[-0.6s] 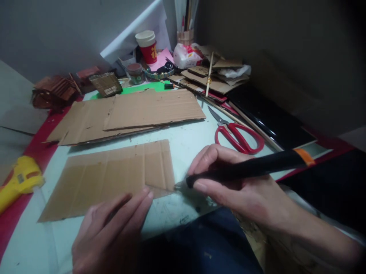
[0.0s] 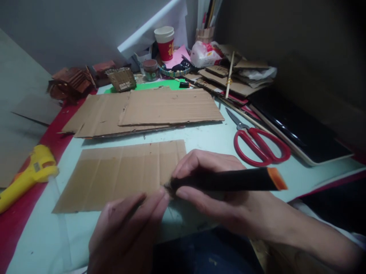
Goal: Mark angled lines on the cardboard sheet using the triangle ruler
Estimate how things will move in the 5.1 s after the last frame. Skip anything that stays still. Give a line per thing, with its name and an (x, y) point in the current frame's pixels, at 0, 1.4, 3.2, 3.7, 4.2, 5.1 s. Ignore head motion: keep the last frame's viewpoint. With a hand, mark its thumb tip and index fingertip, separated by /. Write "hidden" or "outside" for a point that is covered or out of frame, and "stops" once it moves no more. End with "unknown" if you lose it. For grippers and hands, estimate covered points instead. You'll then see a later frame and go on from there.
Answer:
black marker pen with orange band: (228, 181) (279, 205) (289, 206) (286, 210) (284, 215) (240, 212)
clear triangle ruler: (178, 209) (178, 207) (231, 213) (228, 221) (226, 229) (192, 221)
rectangular cardboard sheet: (126, 175) (126, 175) (129, 176) (132, 175) (139, 219) (136, 219)
left hand: (150, 220)/(164, 200) (145, 220)/(166, 198) (171, 199)/(152, 139) (175, 199)/(155, 136) (163, 255)/(167, 180) (147, 239)/(163, 220)
right hand: (178, 192)/(178, 186) (212, 206)/(217, 204) (293, 250)/(263, 224) unknown

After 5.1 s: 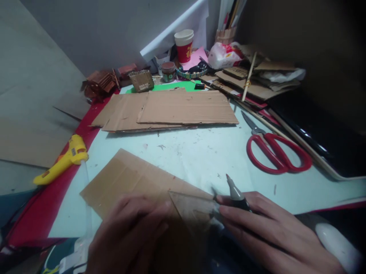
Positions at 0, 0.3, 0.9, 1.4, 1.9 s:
black marker pen with orange band: (246, 213) (239, 203) (241, 206) (257, 244) (254, 244)
rectangular cardboard sheet: (148, 204) (147, 204) (150, 207) (150, 211) (151, 206)
left hand: (156, 221)/(171, 207) (165, 220)/(177, 202) (149, 211)/(164, 201) (128, 213)/(140, 206) (130, 232)/(138, 223)
right hand: (247, 240)/(222, 230) (259, 243)/(221, 225) (249, 234)/(221, 221) (239, 229)/(221, 222) (232, 222)/(220, 224)

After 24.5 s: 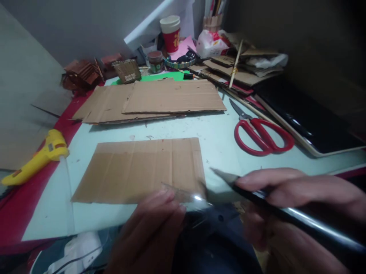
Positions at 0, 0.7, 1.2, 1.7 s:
black marker pen with orange band: (289, 213) (244, 172) (257, 178) (232, 184)
left hand: (167, 222)/(182, 213) (169, 227)/(182, 211) (168, 232)/(182, 214) (165, 228)/(180, 209)
right hand: (267, 200)/(266, 196) (228, 169)/(220, 167) (259, 166)/(252, 170) (191, 188)/(191, 184)

